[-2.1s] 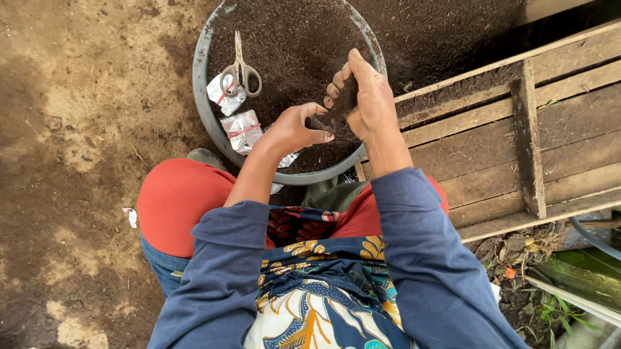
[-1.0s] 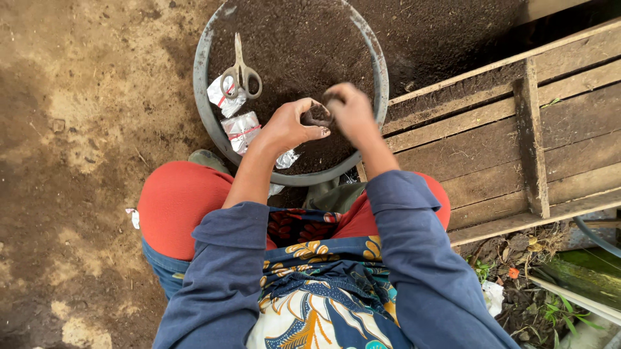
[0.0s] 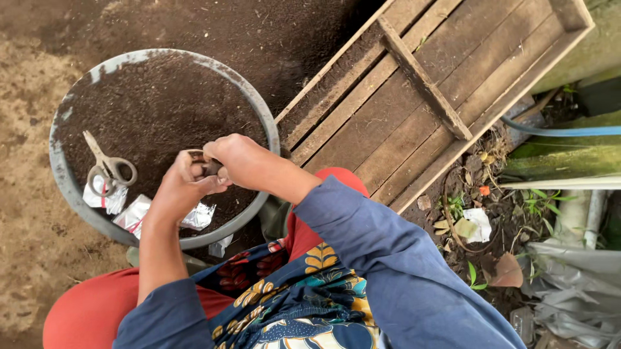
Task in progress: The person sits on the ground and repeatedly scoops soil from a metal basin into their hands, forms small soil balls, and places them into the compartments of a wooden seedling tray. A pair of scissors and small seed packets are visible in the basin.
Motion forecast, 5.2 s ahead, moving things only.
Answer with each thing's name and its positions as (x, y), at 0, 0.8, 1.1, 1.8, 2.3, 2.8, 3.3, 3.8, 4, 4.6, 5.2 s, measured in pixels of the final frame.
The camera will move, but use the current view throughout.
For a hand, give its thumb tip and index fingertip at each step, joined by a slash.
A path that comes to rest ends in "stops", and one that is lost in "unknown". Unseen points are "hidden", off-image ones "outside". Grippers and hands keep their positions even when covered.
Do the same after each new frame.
small clear plastic seedling bag: (206, 166) (302, 145) (287, 148) hidden hidden hidden hidden hidden hidden hidden hidden
small clear plastic seedling bag: hidden hidden hidden (171, 202) (156, 177) (155, 179) (151, 187) (176, 170) (170, 171) (165, 171) (174, 170)
left hand: (223, 177)/(210, 156) (306, 177)/(303, 172) (302, 176)/(294, 167) (167, 203)/(152, 199) (153, 175)/(146, 166) (133, 167)/(135, 160) (138, 184)/(149, 180) (182, 176)/(176, 170) (184, 178)/(170, 184) (170, 180)/(172, 157) (178, 183)/(179, 172)
right hand: (221, 172)/(208, 160) (302, 150)/(303, 143) (291, 148)/(291, 147) (256, 122)/(254, 123) (156, 168)/(152, 151) (150, 181)/(159, 173) (158, 183)/(147, 137) (147, 109)/(145, 120) (141, 119)/(147, 133) (180, 184)/(143, 149) (176, 186)/(155, 170)

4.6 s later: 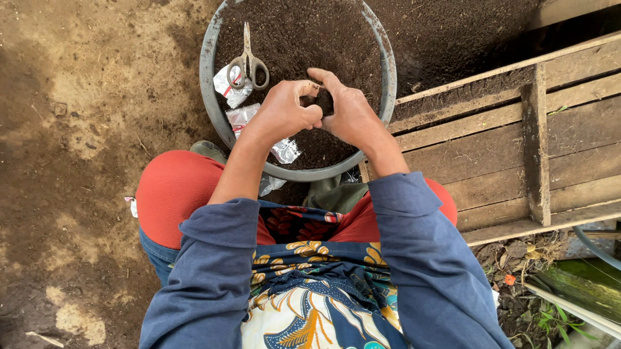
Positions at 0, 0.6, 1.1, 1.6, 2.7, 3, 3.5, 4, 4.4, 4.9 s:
small clear plastic seedling bag: (314, 102) (318, 105) (418, 125) (389, 134) hidden hidden hidden hidden hidden hidden
small clear plastic seedling bag: hidden hidden hidden hidden (284, 121) (303, 106) (316, 115) (304, 108) (298, 105) (315, 99)
left hand: (314, 112)/(322, 92) (308, 117)/(312, 109) (407, 165)/(409, 158) (381, 168)/(376, 156) (280, 122)/(275, 120) (296, 92)/(297, 95) (307, 79)/(310, 85) (294, 95)/(289, 101) (283, 93)/(296, 92) (319, 106)/(308, 106)
right hand: (320, 120)/(312, 72) (318, 119)/(312, 97) (415, 133)/(417, 123) (390, 138)/(391, 142) (352, 83)/(347, 79) (302, 103)/(311, 82) (312, 88)/(315, 79) (294, 110)/(306, 111) (290, 95)/(290, 71) (357, 34)/(342, 41)

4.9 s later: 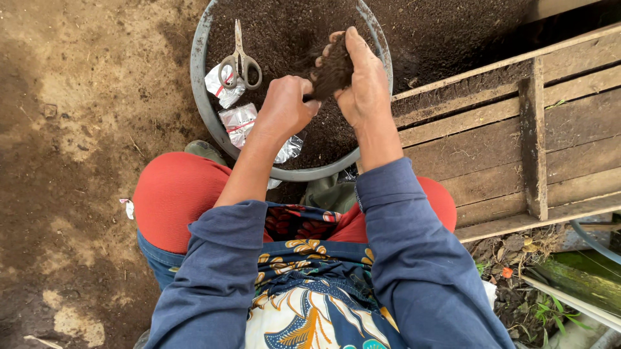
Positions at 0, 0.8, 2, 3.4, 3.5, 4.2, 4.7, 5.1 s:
small clear plastic seedling bag: (310, 98) (311, 96) (415, 123) hidden hidden hidden hidden hidden
small clear plastic seedling bag: hidden hidden hidden (286, 140) (286, 135) (294, 112) (299, 91) (279, 88)
left hand: (314, 105)/(303, 105) (308, 109)/(316, 106) (397, 164)/(399, 153) (284, 135)/(282, 131) (278, 124)/(283, 126) (289, 88)/(295, 88) (294, 65)/(290, 73) (275, 80)/(270, 86)
right hand: (351, 32)/(336, 39) (321, 115)/(304, 56) (410, 129)/(414, 119) (363, 78)/(358, 81) (335, 90)/(331, 83) (296, 106)/(308, 106) (295, 86)/(299, 85) (281, 83)/(285, 77)

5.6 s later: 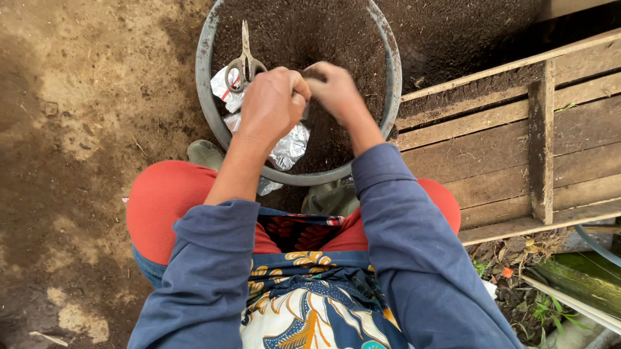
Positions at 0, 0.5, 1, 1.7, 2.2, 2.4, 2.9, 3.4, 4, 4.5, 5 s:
small clear plastic seedling bag: (302, 105) (324, 101) (333, 101) (326, 90) (334, 106) (336, 107) (375, 101) (412, 131) (405, 130) hidden hidden
small clear plastic seedling bag: hidden hidden hidden hidden hidden hidden hidden hidden hidden (291, 143) (302, 102)
left hand: (298, 96)/(308, 96) (322, 112)/(319, 110) (323, 99)/(339, 78) (328, 111)/(327, 101) (345, 124)/(344, 107) (346, 125)/(348, 110) (344, 115)/(341, 86) (398, 169)/(396, 163) (403, 172)/(398, 174) (286, 127)/(290, 123) (297, 105)/(289, 90)
right hand: (303, 77)/(303, 73) (357, 43)/(344, 54) (344, 114)/(338, 106) (344, 110)/(346, 92) (384, 36)/(374, 65) (364, 50)/(357, 79) (371, 112)/(372, 92) (410, 137)/(415, 129) (407, 127)/(406, 130) (358, 88)/(358, 91) (314, 101)/(319, 97)

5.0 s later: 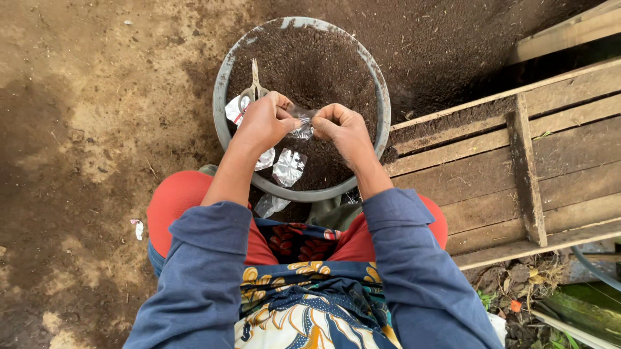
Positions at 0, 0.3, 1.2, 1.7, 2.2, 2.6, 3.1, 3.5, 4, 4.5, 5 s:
small clear plastic seedling bag: (301, 123) (306, 125) (293, 123) (317, 118) (320, 116) (329, 110) (369, 117) (418, 148) (392, 158) hidden hidden
left hand: (297, 125)/(290, 113) (305, 109)/(304, 115) (284, 111)/(295, 115) (319, 130)/(312, 127) (320, 124)/(317, 110) (306, 114)/(314, 92) (335, 129)/(337, 117) (407, 185)/(403, 181) (385, 190)/(389, 173) (288, 153)/(295, 149) (280, 143)/(275, 138)
right hand: (311, 121)/(316, 119) (309, 113)/(314, 106) (297, 133)/(300, 115) (346, 72)/(336, 79) (335, 112)/(318, 94) (324, 128)/(321, 97) (365, 128)/(368, 109) (412, 154)/(416, 146) (397, 154)/(394, 154) (368, 129)/(367, 105) (306, 127)/(307, 117)

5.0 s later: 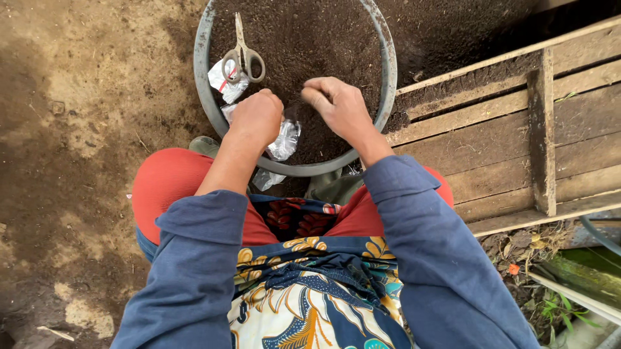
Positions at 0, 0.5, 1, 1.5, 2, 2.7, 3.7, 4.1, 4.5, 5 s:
small clear plastic seedling bag: (289, 116) (300, 109) (301, 104) (290, 102) (316, 97) (317, 93) (318, 95) (416, 80) (422, 117) (409, 123)
left hand: (275, 115)/(270, 110) (293, 91)/(294, 92) (295, 88)/(291, 94) (281, 91)/(291, 93) (315, 105)/(316, 97) (321, 108)/(312, 102) (314, 109)/(316, 86) (361, 98)/(369, 80) (406, 151)/(408, 142) (395, 158)/(400, 143)
right hand: (303, 97)/(304, 86) (297, 92)/(301, 82) (295, 107)/(306, 102) (294, 89)/(305, 61) (352, 26)/(337, 35) (336, 62)/(319, 66) (319, 109)/(316, 76) (406, 97)/(413, 76) (417, 125)/(421, 117) (414, 117)/(411, 113)

